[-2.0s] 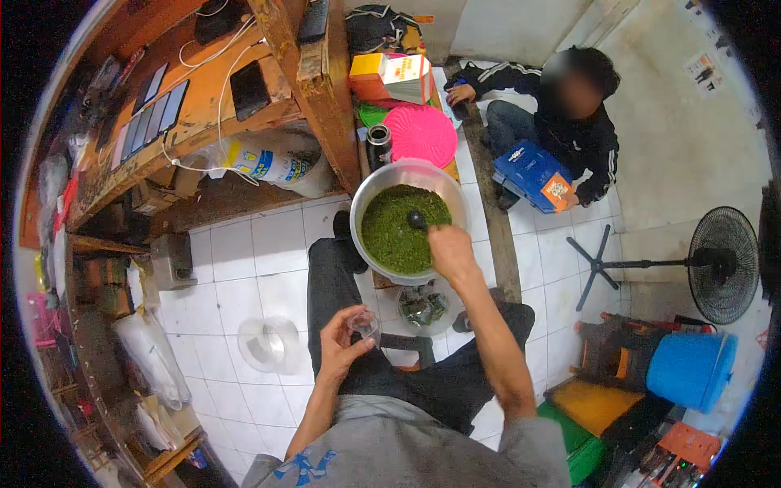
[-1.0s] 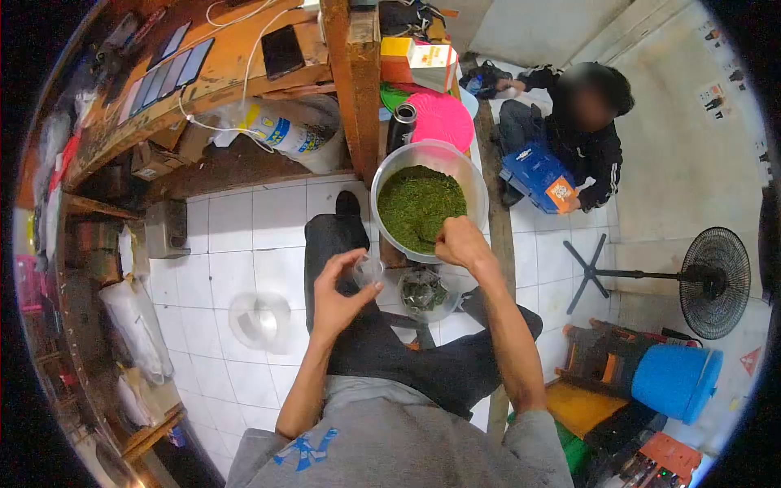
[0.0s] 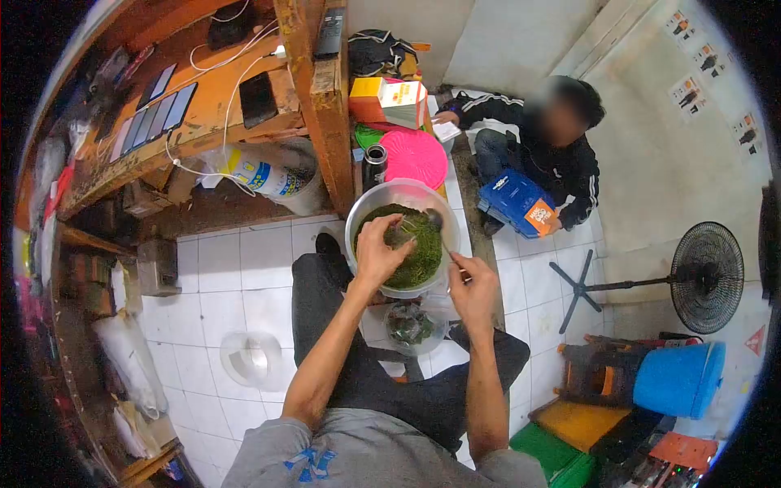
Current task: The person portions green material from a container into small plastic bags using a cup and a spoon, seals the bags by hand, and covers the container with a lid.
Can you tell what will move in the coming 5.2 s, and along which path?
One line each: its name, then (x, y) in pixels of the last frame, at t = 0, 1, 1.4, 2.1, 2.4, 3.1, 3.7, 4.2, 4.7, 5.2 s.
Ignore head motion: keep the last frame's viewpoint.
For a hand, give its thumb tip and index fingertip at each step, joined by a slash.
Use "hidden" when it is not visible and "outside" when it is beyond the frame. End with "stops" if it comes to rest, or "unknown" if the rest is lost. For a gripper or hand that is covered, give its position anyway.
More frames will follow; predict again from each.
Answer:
black plastic spoon: (445, 245) (427, 262) (420, 268) stops
small clear zip bag: (402, 233) (449, 280) (435, 348) hidden hidden hidden hidden hidden hidden hidden
small clear zip bag: hidden hidden hidden (440, 264) (457, 290) (460, 325) (437, 346) (434, 348) (421, 348) (432, 343)
left hand: (410, 243)/(399, 217) (443, 270)/(443, 267) (435, 352)/(436, 335) (402, 343)/(400, 325) (436, 320)/(433, 305) (442, 333)/(441, 333) (438, 345)/(433, 344) (429, 353)/(424, 343) (421, 348)/(416, 354) (423, 342)/(425, 316)
right hand: (452, 265)/(454, 253) (457, 282)/(468, 267) (440, 349)/(448, 339) (442, 271)/(443, 270) (468, 285)/(464, 289) (486, 320)/(493, 318) (440, 352)/(443, 336) (434, 348)/(435, 347) (427, 345)/(425, 344) (445, 349)/(455, 339)

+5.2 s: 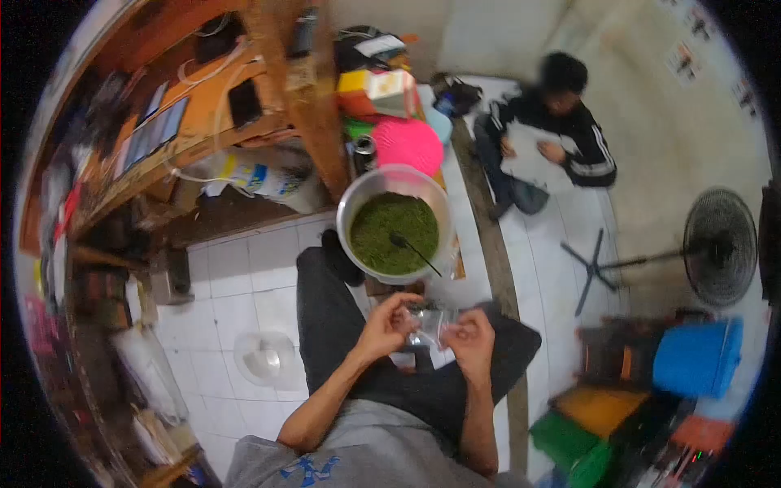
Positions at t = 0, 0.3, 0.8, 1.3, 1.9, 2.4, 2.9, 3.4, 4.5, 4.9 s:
black plastic spoon: (415, 253) (415, 253) (415, 253) (407, 214) (399, 262) (426, 228) (439, 221) hidden (423, 244) (423, 244)
small clear zip bag: (430, 327) (423, 328) (380, 306) (347, 296) (315, 282) (367, 224) (388, 213) (391, 212) (428, 309) hidden
left hand: (420, 326)/(421, 299) (424, 343)/(432, 294) (390, 321)/(382, 285) (359, 309)/(342, 278) (329, 296)/(310, 264) (377, 234)/(360, 206) (399, 224)/(380, 192) (396, 227)/(363, 185) (427, 315)/(416, 292) (410, 325)/(404, 307)
right hand: (443, 333)/(453, 322) (430, 337)/(430, 323) (393, 309)/(390, 298) (419, 223)/(417, 218) (407, 262)/(404, 256) (433, 237)/(430, 229) (448, 237)/(444, 223) (407, 217)/(406, 210) (443, 303)/(449, 294) (442, 260)/(444, 256)

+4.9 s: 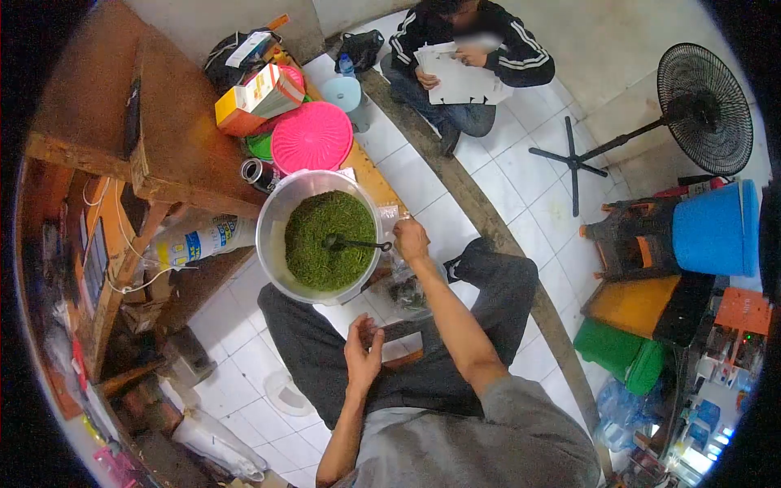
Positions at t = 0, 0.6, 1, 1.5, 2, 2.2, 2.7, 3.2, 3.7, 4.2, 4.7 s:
black plastic spoon: (356, 244) (356, 244) (356, 244) (356, 244) (356, 244) (356, 244) (356, 244) (356, 244) (356, 244) (337, 243) (321, 224)
small clear zip bag: (393, 224) (413, 303) (397, 324) (390, 319) (389, 318) (386, 315) (393, 326) (383, 313) (373, 337) (290, 341) (262, 335)
left hand: (380, 331)/(367, 315) (405, 303)/(408, 303) (394, 315)/(395, 316) (390, 317)/(389, 322) (398, 318)/(394, 322) (392, 320)/(388, 321) (395, 325)/(394, 328) (376, 319)/(358, 286) (385, 353)/(367, 313) (306, 349)/(276, 328) (277, 342)/(251, 322)
right hand: (398, 235)/(398, 230) (424, 301)/(424, 307) (399, 324)/(398, 305) (398, 322)/(391, 304) (401, 329)/(399, 315) (398, 336)/(394, 321) (400, 316)/(399, 314) (404, 306)/(403, 298) (385, 336)/(380, 315) (345, 242)/(348, 239) (338, 241)/(331, 239)

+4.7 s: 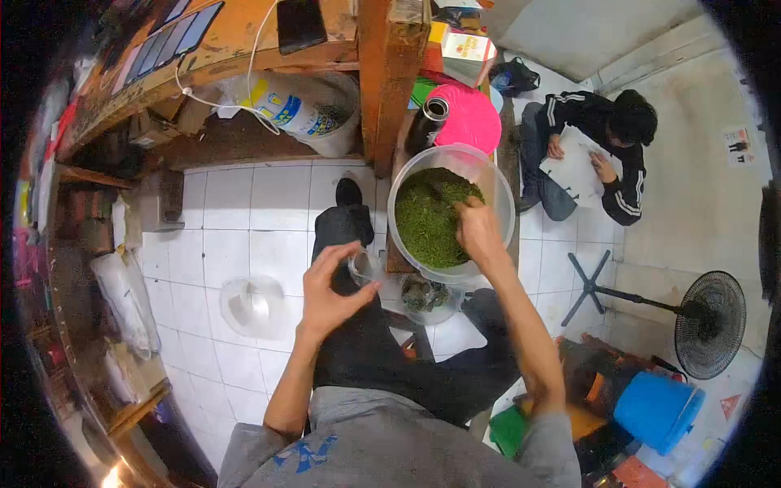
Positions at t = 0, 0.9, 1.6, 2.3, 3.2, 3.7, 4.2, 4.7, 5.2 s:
black plastic spoon: (449, 201) (492, 236) stops
small clear zip bag: (361, 266) (465, 212) (467, 208) (486, 257) hidden hidden hidden hidden hidden
small clear zip bag: hidden hidden hidden hidden (472, 239) (474, 270) (521, 300) (476, 318) (479, 320)
left hand: (374, 284)/(359, 246) (469, 227)/(463, 194) (471, 224)/(452, 185) (479, 244)/(477, 243) (442, 326)/(442, 314) (472, 310)/(473, 301) (478, 319)/(479, 308) (479, 311)/(475, 313) (477, 317)/(473, 320)
right hand: (461, 229)/(457, 222) (506, 251)/(505, 238) (475, 223)/(482, 206) (495, 257)/(499, 254) (468, 247)/(470, 246) (481, 259)/(483, 255) (535, 296)/(525, 299) (538, 320)/(540, 316) (488, 324)/(495, 307)

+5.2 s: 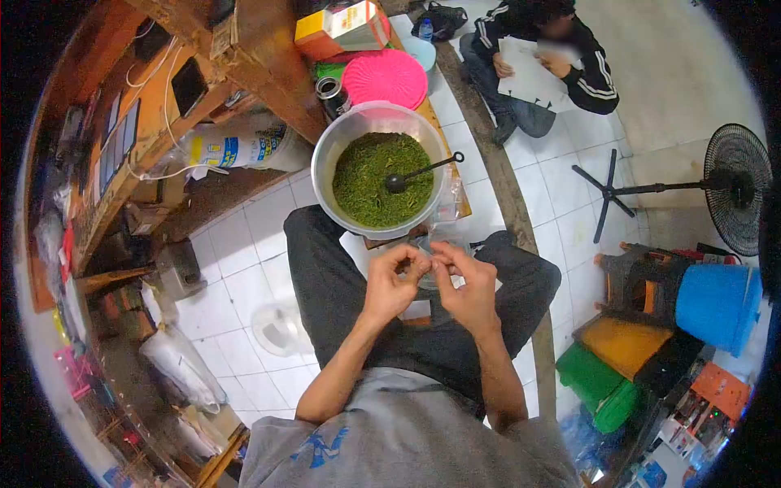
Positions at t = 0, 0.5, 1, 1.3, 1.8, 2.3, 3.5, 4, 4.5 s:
black plastic spoon: (423, 171) (423, 171) (423, 171) (423, 171) (369, 157) (379, 209) (418, 169) hidden hidden
small clear zip bag: (427, 262) (425, 249) (402, 254) (387, 255) (334, 251) (298, 248) (358, 166) (363, 163) (393, 195)
left hand: (427, 260)/(425, 265) (412, 251)/(403, 238) (402, 274)/(382, 212) (388, 276)/(372, 237) (350, 267)/(323, 234) (318, 263)/(290, 232) (372, 175)/(346, 151) (377, 186)/(332, 139) (388, 183)/(386, 184)
right hand: (436, 264)/(435, 242) (441, 245)/(443, 232) (418, 264)/(412, 240) (405, 223)/(402, 212) (385, 170)/(373, 165) (389, 212)/(381, 207) (417, 187)/(413, 169) (375, 168)/(369, 157) (406, 193)/(409, 168)

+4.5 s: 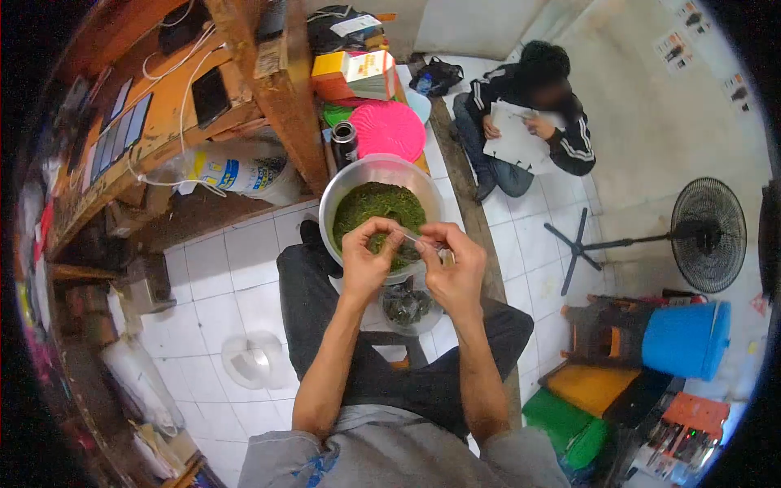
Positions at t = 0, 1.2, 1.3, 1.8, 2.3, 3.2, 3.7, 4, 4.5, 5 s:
black plastic spoon: hidden (414, 240) (414, 240) (414, 240) (414, 240) (414, 240) (407, 235) (410, 202) (402, 261) (422, 222)
small clear zip bag: hidden (430, 243) (428, 241) (441, 293) (427, 300) (412, 295) (383, 301) (340, 294) (318, 288) (347, 227)
left hand: (403, 234)/(401, 234) (409, 314)/(399, 293) (408, 317)/(398, 298) (436, 296)/(433, 297) (430, 302)/(426, 308) (399, 299)/(390, 264) (396, 318)/(381, 282) (352, 312)/(330, 279) (333, 302)/(309, 267) (360, 239)/(338, 209)
right hand: (422, 245)/(428, 224) (435, 248)/(444, 245) (435, 246)/(442, 244) (450, 301)/(454, 296) (438, 309)/(437, 296) (434, 303)/(433, 291) (407, 261)/(410, 255) (414, 210)/(418, 212) (398, 265)/(399, 260) (417, 231)/(415, 226)

